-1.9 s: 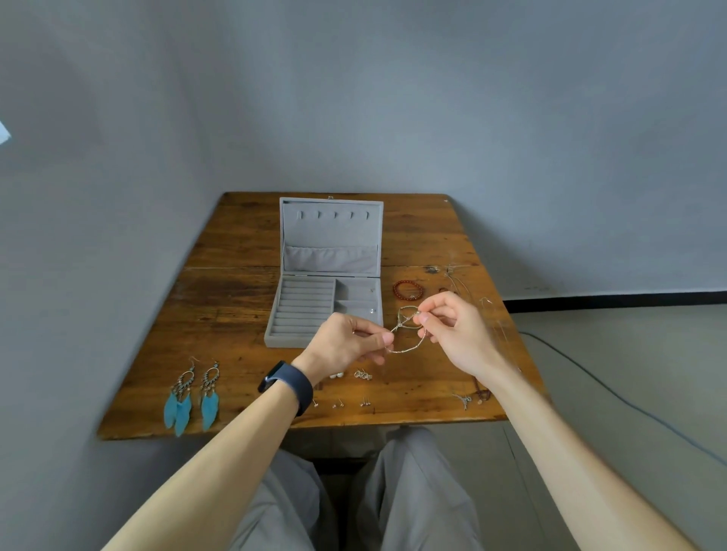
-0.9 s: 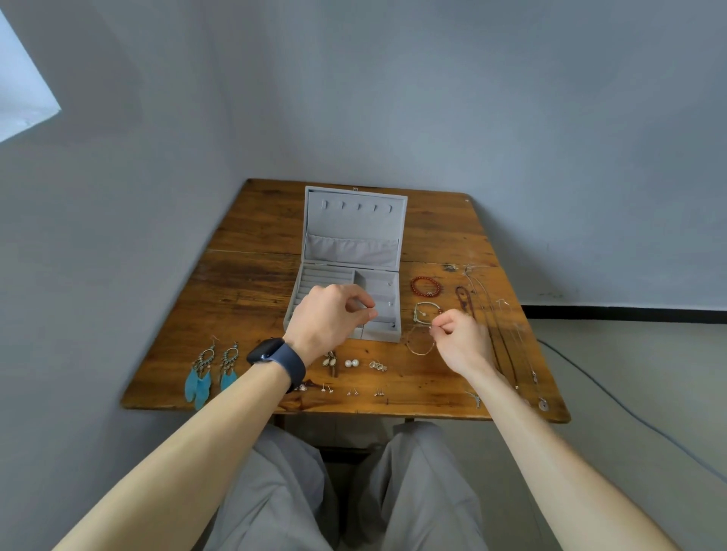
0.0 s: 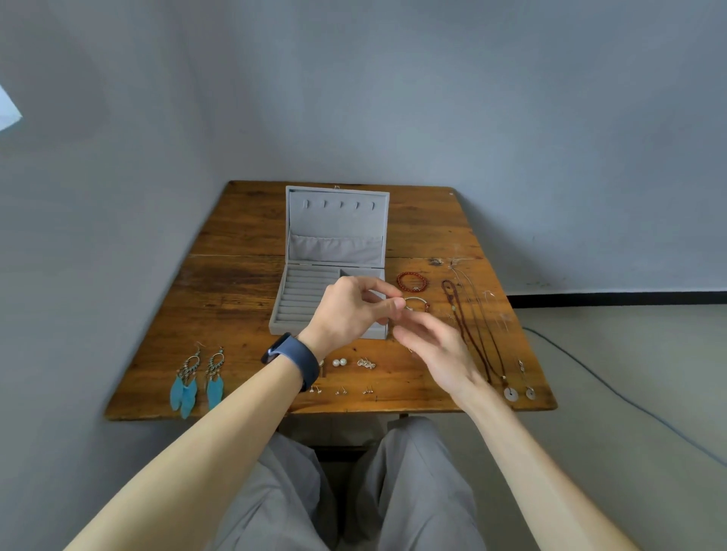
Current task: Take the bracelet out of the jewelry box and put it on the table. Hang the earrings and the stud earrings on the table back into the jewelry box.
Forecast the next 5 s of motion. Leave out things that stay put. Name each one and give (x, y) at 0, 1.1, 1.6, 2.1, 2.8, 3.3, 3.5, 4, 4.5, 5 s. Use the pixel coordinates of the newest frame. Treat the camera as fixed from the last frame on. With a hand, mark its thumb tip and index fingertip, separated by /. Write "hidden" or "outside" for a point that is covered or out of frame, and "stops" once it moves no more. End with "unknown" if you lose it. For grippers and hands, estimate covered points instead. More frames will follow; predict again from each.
thin chain bracelet: (395, 318) (425, 365) (425, 374) stops
turquoise feather earring: (215, 381) (215, 381) (215, 381) (215, 381) (215, 381) (215, 381) (215, 381) (215, 381) (215, 381) (212, 363)
left hand: (404, 299)/(400, 296) (400, 351)/(403, 355) (401, 361)/(402, 361) (406, 373)/(407, 367) (402, 380)/(401, 368) (301, 360)/(306, 344) (218, 355)/(223, 339) (165, 360)/(155, 335) (167, 357)/(160, 336) (195, 338)/(194, 340)
right hand: (395, 329)/(391, 313) (445, 363)/(450, 365) (443, 367)/(445, 352) (447, 392)/(442, 383) (448, 394)/(446, 382) (367, 370)/(360, 359) (299, 361)/(293, 344) (210, 338)/(213, 324) (213, 337)/(209, 339) (221, 325)/(218, 329)

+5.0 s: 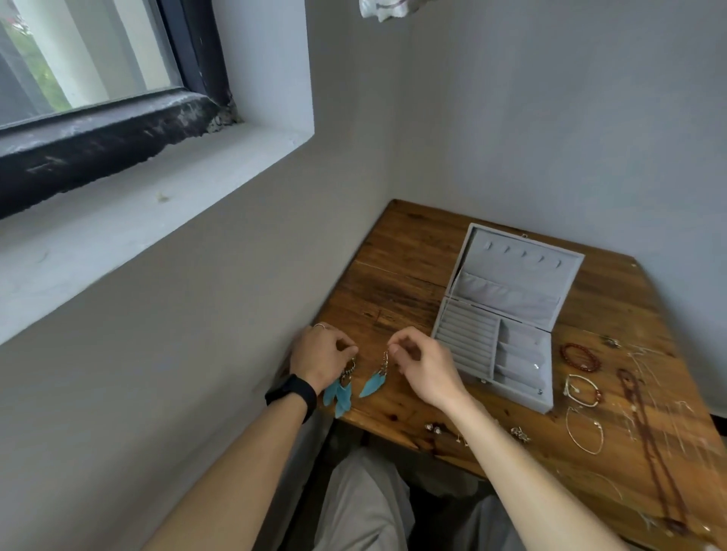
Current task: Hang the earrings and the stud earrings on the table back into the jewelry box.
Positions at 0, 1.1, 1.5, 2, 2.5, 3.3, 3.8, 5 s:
turquoise feather earring: (377, 377) (427, 357) (474, 367) (520, 373) (515, 349) (499, 268) (492, 259) (512, 271)
turquoise feather earring: (341, 387) (412, 357) (465, 368) (492, 370) (448, 339) (448, 286) (447, 286) (443, 292)
left hand: (357, 344)/(355, 345) (435, 323)/(438, 319) (476, 321)/(483, 324) (512, 324)/(515, 329) (463, 300)/(467, 299) (471, 268)/(454, 243) (464, 267)/(459, 254) (464, 266)/(460, 254)
right hand: (392, 344)/(388, 346) (444, 329)/(442, 318) (492, 327)/(492, 320) (516, 338)/(500, 338) (507, 313)/(499, 313) (493, 244)/(489, 247) (487, 243)/(481, 251) (511, 274)/(516, 274)

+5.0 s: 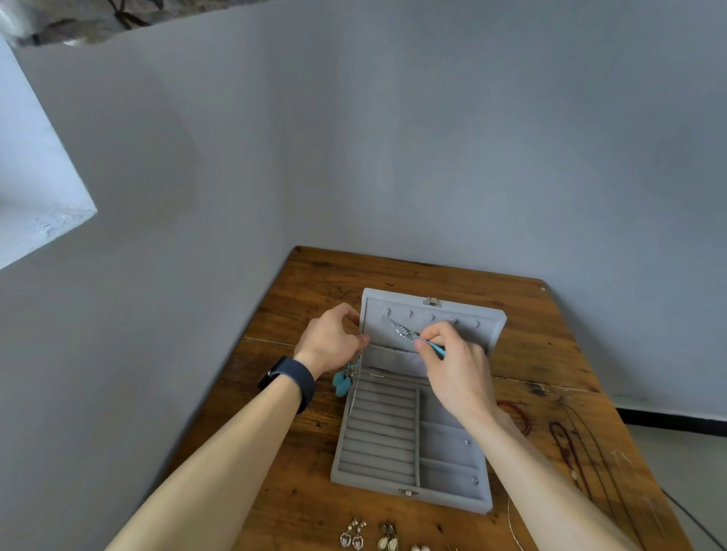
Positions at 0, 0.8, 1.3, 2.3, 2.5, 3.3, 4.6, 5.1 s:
turquoise feather earring: (419, 340) (389, 338) (382, 338) stops
turquoise feather earring: (344, 378) (344, 379) (344, 379) (417, 405) (414, 392) (390, 337) (413, 339) (400, 350)
left hand: (368, 335)/(361, 320) (367, 335)/(361, 318) (368, 336)/(362, 315) (411, 338)/(409, 338) (418, 338)/(416, 344) (374, 312)/(366, 293) (368, 316)/(364, 301) (368, 315)/(364, 300)
right hand: (420, 340)/(425, 339) (395, 353)/(396, 343) (387, 364)/(387, 343) (411, 353)/(399, 352) (419, 355)/(409, 353) (392, 307)/(390, 313) (418, 326)/(417, 327) (422, 361)/(420, 344)

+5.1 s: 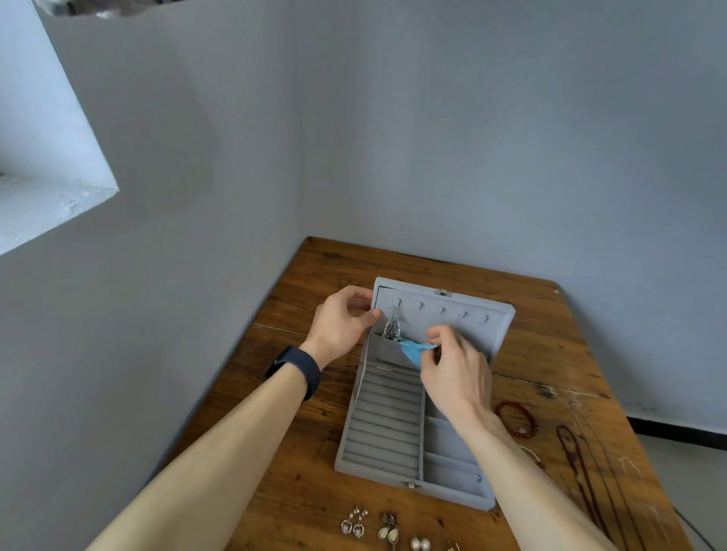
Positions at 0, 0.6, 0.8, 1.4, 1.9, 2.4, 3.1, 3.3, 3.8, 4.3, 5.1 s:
turquoise feather earring: (409, 344) (404, 345) (404, 344) (416, 331) (398, 332) stops
small silver drop earring: (359, 524) (359, 524) (359, 524) (359, 524) (359, 524) (359, 524) (359, 524) (359, 524) (359, 524) (362, 519) (389, 485)
small silver drop earring: (348, 521) (348, 521) (348, 521) (348, 521) (348, 521) (348, 521) (348, 521) (348, 521) (348, 521) (354, 521) (322, 485)
left hand: (378, 308)/(375, 293) (378, 308)/(374, 293) (378, 307)/(374, 293) (377, 308)/(373, 293) (379, 307)/(374, 293) (379, 307)/(374, 291) (373, 323)/(372, 304) (372, 340)/(365, 320) (347, 486)/(355, 463) (353, 506)/(358, 491) (313, 474)/(324, 464)
right hand: (430, 357)/(428, 339) (404, 362)/(414, 345) (400, 362)/(414, 345) (443, 341)/(439, 337) (408, 359)/(404, 340) (397, 361)/(402, 338) (408, 372)/(410, 344) (414, 388)/(412, 360) (404, 545)/(401, 521) (370, 524)/(373, 502) (398, 487)/(396, 466)

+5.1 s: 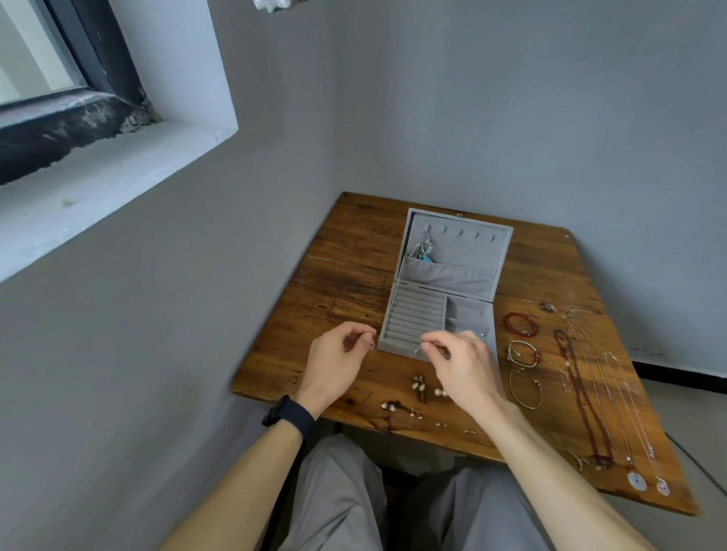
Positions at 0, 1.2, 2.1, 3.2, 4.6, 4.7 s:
small silver drop earring: (419, 348) (440, 308) stops
small silver drop earring: (373, 343) (396, 320) (432, 306) stops
left hand: (367, 334)/(374, 329) (393, 312)/(396, 307) (431, 298)/(433, 301) (436, 291)/(438, 294) (414, 368)/(417, 364) (411, 367)/(413, 364)
right hand: (426, 347)/(425, 336) (441, 294)/(438, 297) (471, 332)/(476, 317) (473, 336)/(473, 323) (420, 380)/(421, 370) (418, 376)/(417, 369)

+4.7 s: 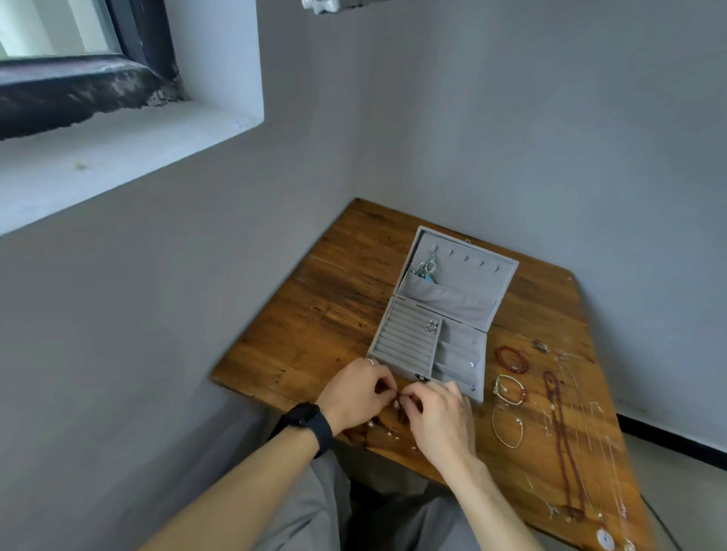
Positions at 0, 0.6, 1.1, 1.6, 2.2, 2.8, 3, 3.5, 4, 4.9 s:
cream oval drop earring: (399, 402) (413, 356) (401, 323) (405, 318) stops
cream oval drop earring: (394, 400) (369, 347) (366, 330) (364, 334) (385, 329) (397, 320) (399, 316) stops
left hand: (395, 385)/(397, 383) (366, 340)/(372, 336) (362, 323)/(370, 320) (362, 328)/(369, 324) (383, 322)/(389, 320) (398, 307)/(404, 314) (400, 304)/(405, 311) (403, 302)/(405, 303) (403, 300)/(403, 304) (423, 414)/(426, 400)
right hand: (401, 396)/(401, 389) (418, 355)/(415, 354) (406, 312)/(403, 312) (407, 306)/(405, 308) (421, 305)/(422, 304) (452, 363)/(453, 359) (455, 366)/(451, 364) (454, 366)/(449, 362) (454, 367)/(447, 367) (431, 428)/(435, 410)

